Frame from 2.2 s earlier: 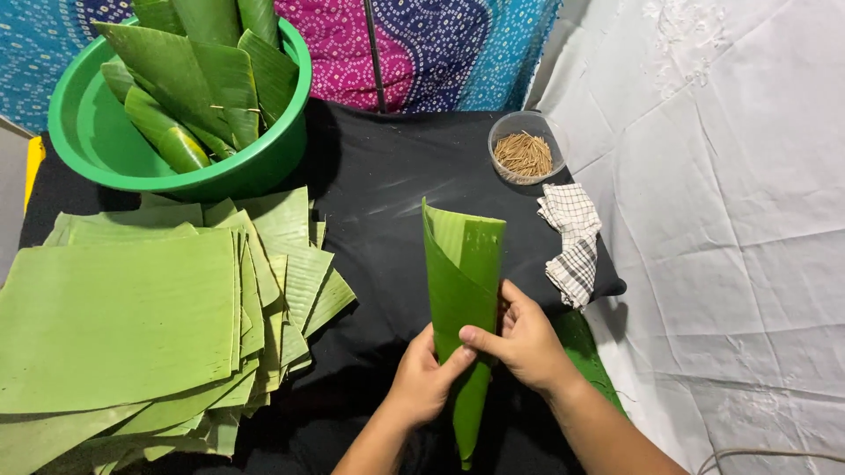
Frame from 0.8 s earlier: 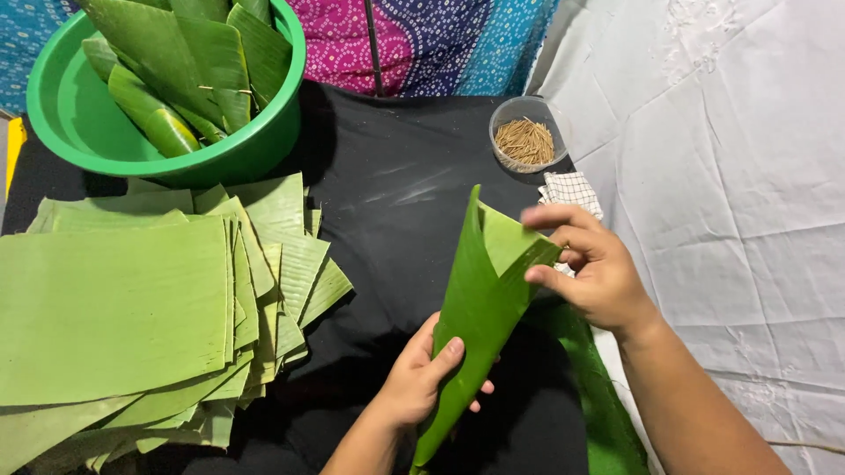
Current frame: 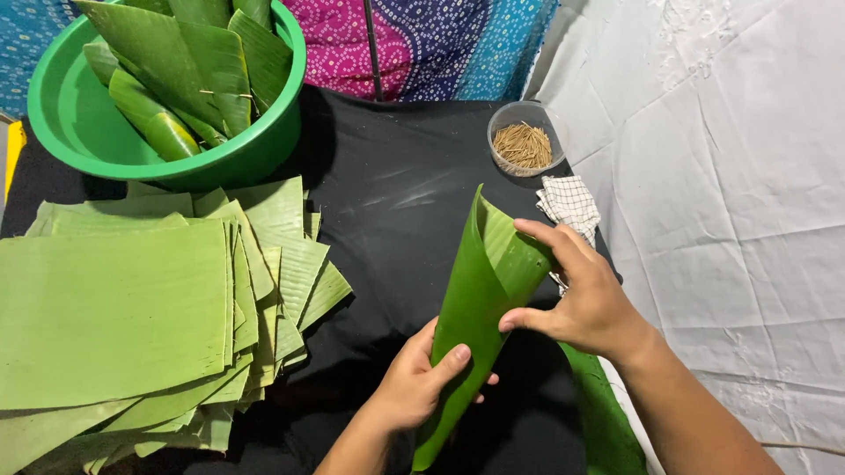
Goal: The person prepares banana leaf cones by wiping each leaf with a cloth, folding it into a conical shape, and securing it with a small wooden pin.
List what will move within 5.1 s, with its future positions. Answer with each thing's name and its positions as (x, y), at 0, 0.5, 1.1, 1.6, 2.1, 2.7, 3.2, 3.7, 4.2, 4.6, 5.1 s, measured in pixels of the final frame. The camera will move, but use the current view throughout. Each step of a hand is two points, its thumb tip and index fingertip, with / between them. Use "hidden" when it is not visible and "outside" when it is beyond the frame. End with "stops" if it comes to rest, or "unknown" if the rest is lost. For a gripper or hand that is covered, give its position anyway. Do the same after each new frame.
banana leaf cone: (477, 313) (481, 312) (467, 309) (459, 274) (500, 293) (488, 298) (501, 320) (510, 328) (495, 319) (478, 304) (476, 301)
left hand: (466, 350)/(478, 320) (478, 375)/(482, 327) (458, 345)/(470, 324) (458, 326)/(434, 269) (472, 365)/(443, 295) (491, 368)/(497, 338) (484, 393)/(490, 351) (487, 405)/(497, 358) (497, 393)/(497, 359) (490, 376)/(485, 350) (491, 369)/(487, 345)
right hand: (498, 331)/(515, 225) (530, 306)/(531, 284) (532, 297)/(559, 213) (460, 331)/(470, 271) (495, 313)/(465, 287) (488, 356)/(453, 292) (609, 248)/(586, 262) (570, 278)/(506, 269) (547, 280)/(474, 245) (538, 214)/(522, 134) (483, 351)/(478, 301)

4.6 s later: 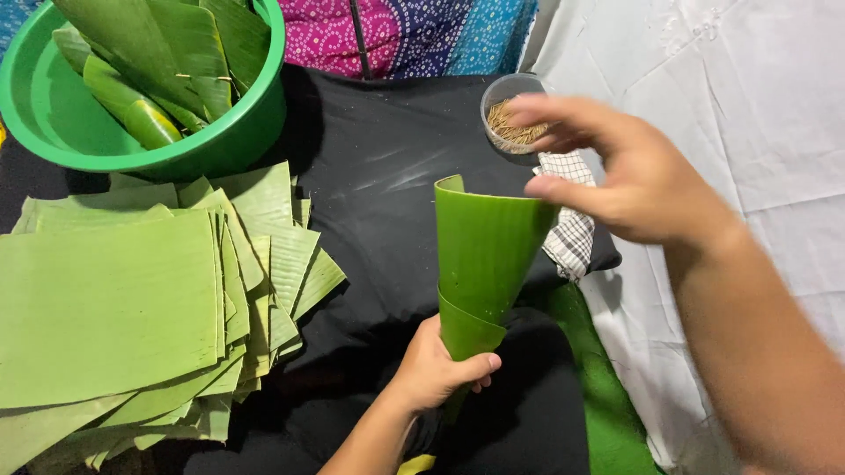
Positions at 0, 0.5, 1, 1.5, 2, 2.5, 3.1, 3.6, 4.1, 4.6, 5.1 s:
banana leaf cone: (478, 290) (476, 287) (458, 273) (468, 254) (453, 106) (462, 101) (467, 104) (456, 152) (431, 267) (431, 293) (435, 299)
small wooden pin: hidden hidden hidden hidden hidden hidden hidden (513, 179) (454, 310) (445, 340) (443, 345)
left hand: (492, 362)/(487, 336) (492, 355)/(488, 331) (477, 338)/(473, 316) (484, 314)/(479, 289) (476, 146)/(470, 135) (486, 137)/(478, 129) (491, 141)/(482, 132) (478, 196)/(469, 183) (453, 321)/(445, 304) (443, 351)/(439, 329) (443, 356)/(436, 344)
right hand: (536, 194)/(518, 111) (484, 337)/(479, 287) (474, 317)/(469, 288) (484, 297)/(479, 275) (520, 134)/(516, 128) (511, 153)/(511, 152) (514, 131)/(513, 131) (525, 187)/(518, 182) (466, 320)/(461, 314) (457, 351)/(453, 347) (454, 356)/(450, 351)

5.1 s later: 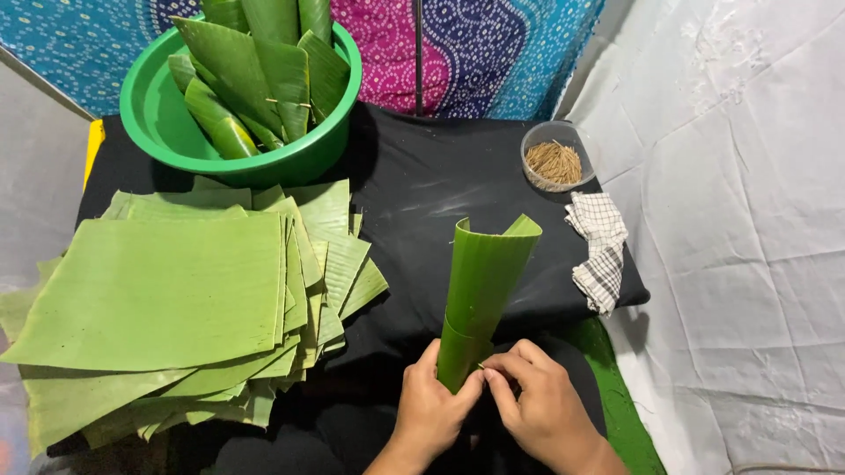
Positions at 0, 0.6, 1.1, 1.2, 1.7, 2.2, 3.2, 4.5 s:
banana leaf cone: (474, 319) (475, 323) (464, 322) (460, 319) (475, 326) (466, 322) (476, 331) (480, 337)
small wooden pin: (481, 365) (481, 369) (482, 372) (482, 370) (484, 372) (486, 373) (496, 378) (490, 385)
right hand: (491, 377)/(487, 371) (488, 378)/(485, 374) (493, 379)/(490, 383) (492, 380)/(490, 378) (494, 381)/(492, 385) (491, 383)/(490, 385) (503, 386)/(510, 381) (499, 388)/(522, 399)

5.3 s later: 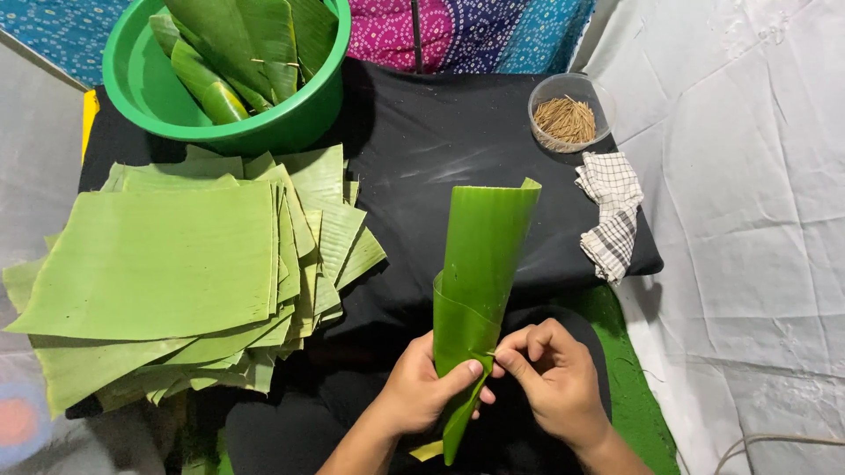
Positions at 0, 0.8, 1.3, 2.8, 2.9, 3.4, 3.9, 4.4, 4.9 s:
banana leaf cone: (471, 306) (476, 305) (479, 306) (517, 314) (516, 311) (517, 294) (508, 293) (517, 289) (508, 296)
small wooden pin: (490, 354) (487, 353) (480, 352) (493, 367) (499, 370) hidden hidden hidden hidden
left hand: (476, 368)/(483, 348) (479, 369)/(489, 355) (481, 367)/(492, 349) (517, 403)/(514, 378) (519, 406)/(512, 393) (510, 395)/(500, 388) (501, 391)/(501, 379) (475, 372)/(462, 315) (502, 396)/(503, 358)
right hand: (503, 359)/(534, 365) (506, 361)/(515, 367) (497, 357)/(526, 354) (493, 352)/(494, 304) (498, 341)/(493, 298) (495, 334)/(490, 256) (488, 334)/(480, 285) (496, 341)/(519, 272) (521, 321)/(559, 228)

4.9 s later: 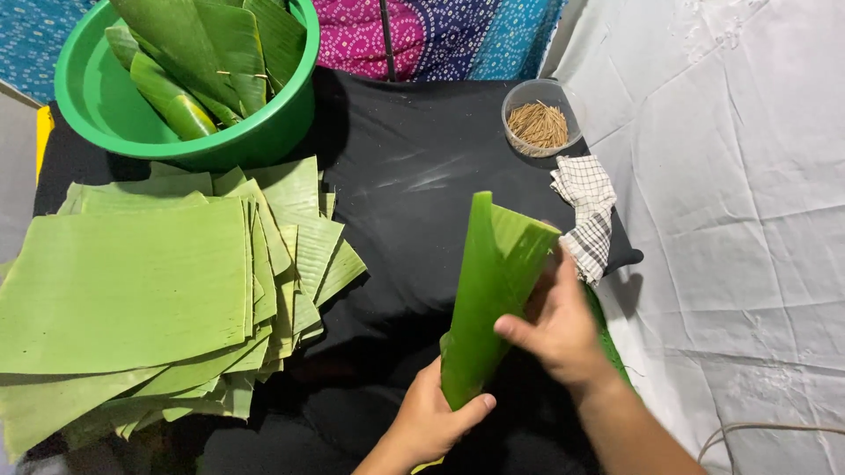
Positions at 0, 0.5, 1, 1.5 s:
small wooden pin: hidden hidden (483, 346) (481, 372)
left hand: (485, 404)/(485, 366) (477, 385)/(471, 352) (478, 381)/(450, 318) (494, 398)/(484, 384)
right hand: (498, 330)/(532, 235) (549, 295)/(564, 268) (493, 297)/(526, 230) (470, 320)/(481, 266)

